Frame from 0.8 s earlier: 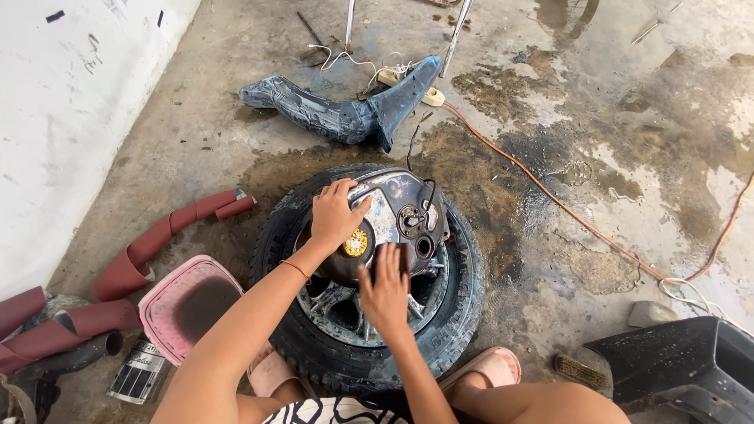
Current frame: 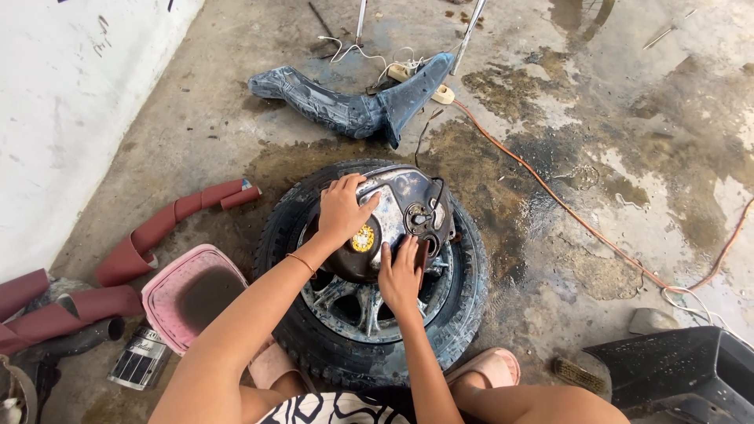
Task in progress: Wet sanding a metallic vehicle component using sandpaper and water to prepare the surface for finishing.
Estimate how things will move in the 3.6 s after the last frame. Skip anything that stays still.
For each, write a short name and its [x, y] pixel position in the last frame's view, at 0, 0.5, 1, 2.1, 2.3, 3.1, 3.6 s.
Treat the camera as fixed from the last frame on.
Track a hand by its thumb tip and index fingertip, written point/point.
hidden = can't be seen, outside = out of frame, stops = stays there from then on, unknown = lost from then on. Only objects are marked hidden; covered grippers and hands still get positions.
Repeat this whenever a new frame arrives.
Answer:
folded reddish-brown sandpaper piece: [416, 256] [413, 256] [411, 257] [419, 255] [403, 260] [425, 263] [430, 263]
right hand: [383, 245]/[408, 236] [377, 246]/[403, 235] [366, 254]/[397, 236] [375, 258]/[403, 237] [366, 269]/[386, 244] [449, 264]/[442, 258] [423, 279]/[415, 276]

